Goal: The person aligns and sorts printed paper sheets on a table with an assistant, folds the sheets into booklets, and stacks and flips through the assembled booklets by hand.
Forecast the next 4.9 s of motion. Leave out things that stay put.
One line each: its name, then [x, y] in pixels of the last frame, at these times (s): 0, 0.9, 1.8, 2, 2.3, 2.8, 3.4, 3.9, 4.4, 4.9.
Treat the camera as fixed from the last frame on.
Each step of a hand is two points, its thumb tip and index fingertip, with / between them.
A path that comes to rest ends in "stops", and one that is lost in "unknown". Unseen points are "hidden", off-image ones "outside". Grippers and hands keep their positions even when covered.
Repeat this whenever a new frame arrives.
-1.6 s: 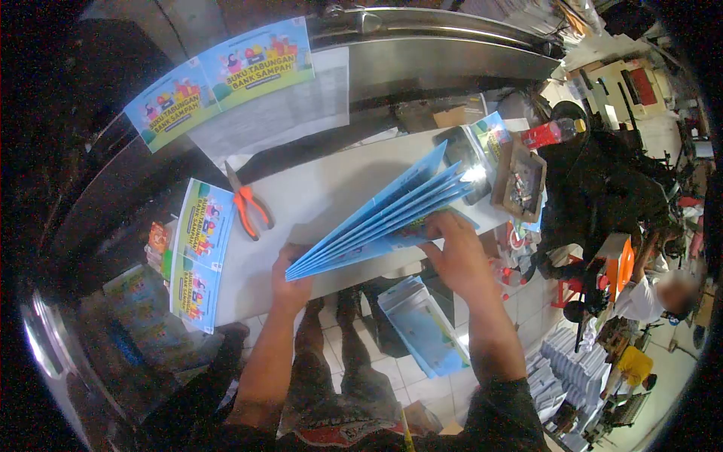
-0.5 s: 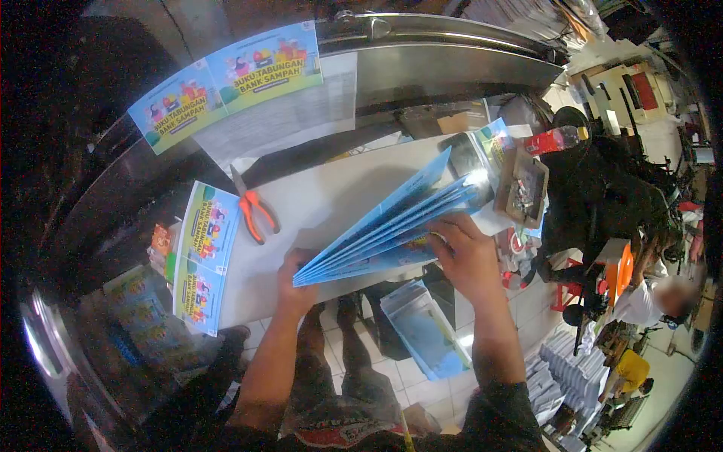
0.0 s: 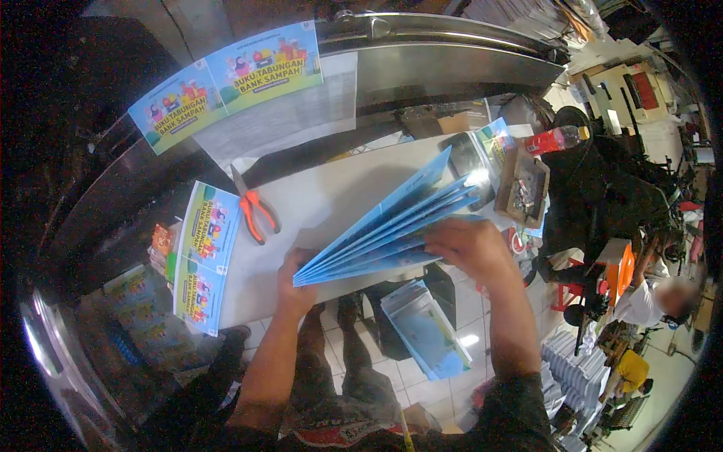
bunch of folded blue booklets: [390, 224] [387, 226] [386, 226] [386, 226] [384, 227] [383, 227] [383, 229] [383, 229] [377, 230] [367, 259]
left hand: [318, 265]/[316, 258] [318, 266]/[316, 259] [318, 267]/[313, 256] [318, 267]/[313, 255] [319, 265]/[314, 256] [321, 266]/[315, 259] [321, 266]/[316, 259] [322, 266]/[316, 260] [321, 268]/[316, 259] [315, 281]/[309, 265]
right hand: [434, 250]/[431, 240] [435, 241]/[431, 228] [435, 231]/[434, 218] [435, 229]/[434, 218] [427, 240]/[428, 232] [427, 222]/[422, 204] [423, 229]/[430, 219] [425, 235]/[423, 221] [421, 237]/[423, 181] [449, 240]/[449, 223]

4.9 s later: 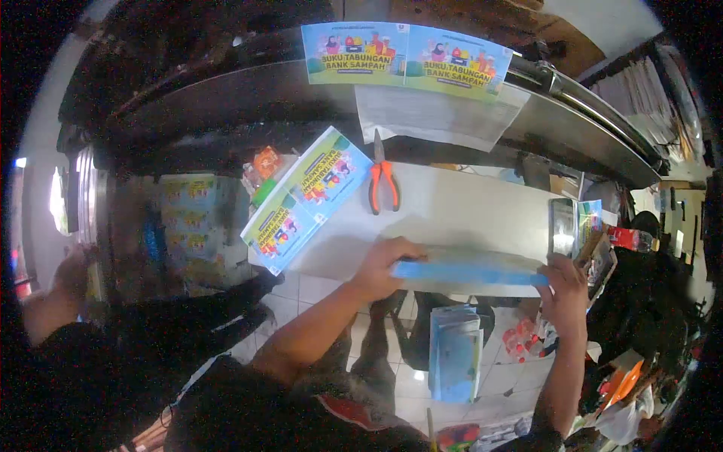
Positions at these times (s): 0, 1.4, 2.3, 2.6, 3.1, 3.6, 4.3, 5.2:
bunch of folded blue booklets: [470, 271] [470, 326] [483, 380] [537, 352] [576, 369] [513, 418] [489, 261] [502, 253]
small stack of illustrated booklets: [306, 199] [319, 186] hidden hidden hidden hidden hidden hidden
orange-handled pliers: [383, 173] [383, 173] [372, 162] [319, 199] [308, 211] [298, 224] stops
left hand: [415, 270]/[418, 254] [277, 258]/[274, 214] [382, 185]/[371, 146] [316, 224]/[317, 187] [497, 208]/[503, 164] [545, 336]/[556, 307] [433, 246]/[440, 226] [443, 238]/[437, 186]
right hand: [536, 284]/[542, 271] [463, 363]/[479, 353] [463, 425]/[476, 413] [500, 405]/[517, 394] [541, 423]/[552, 408] [491, 446]/[498, 440] [536, 297]/[540, 284] [544, 285]/[568, 258]

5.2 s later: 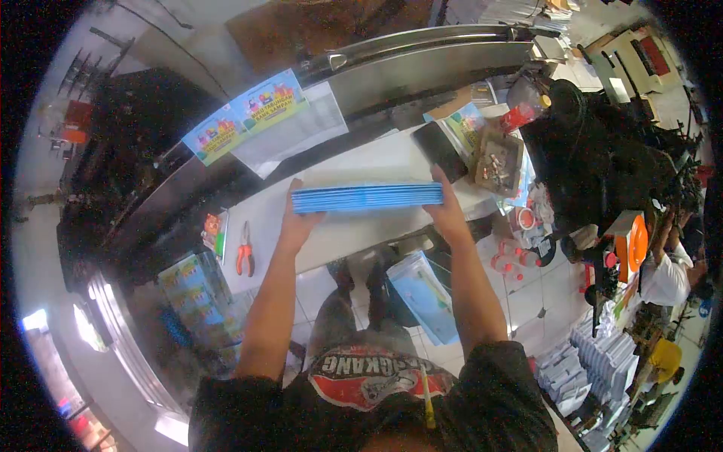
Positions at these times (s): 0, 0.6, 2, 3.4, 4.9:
bunch of folded blue booklets: [367, 198] [366, 186] [350, 216] [330, 215] [351, 206]
left hand: [321, 212]/[300, 182] [317, 202]/[300, 184] [314, 225]/[311, 223] [287, 229]/[284, 214] [413, 283]/[407, 249]
right hand: [422, 202]/[434, 169] [415, 194]/[432, 171] [382, 192]/[394, 169] [354, 214]/[350, 202] [451, 326]/[463, 324]

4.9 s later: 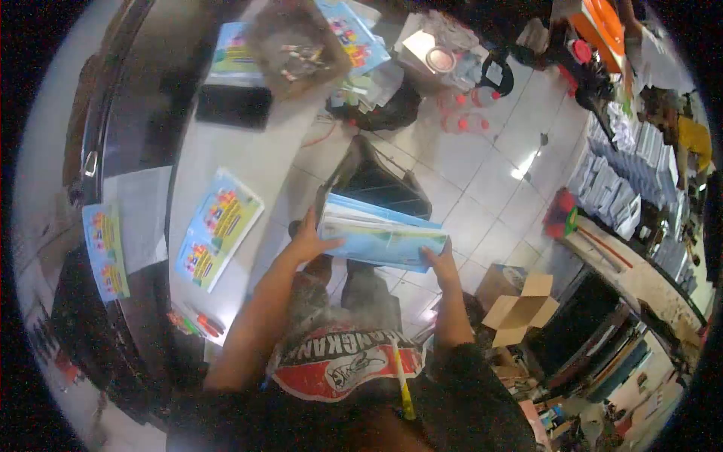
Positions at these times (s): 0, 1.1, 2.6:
stack of light blue printed sheets: [381, 235] [310, 301] [200, 339]
left hand: [339, 239]/[312, 206] [279, 343]/[263, 308] [185, 360]/[186, 349]
right hand: [423, 248]/[441, 230] [374, 280]/[372, 254] [140, 337]/[141, 304]

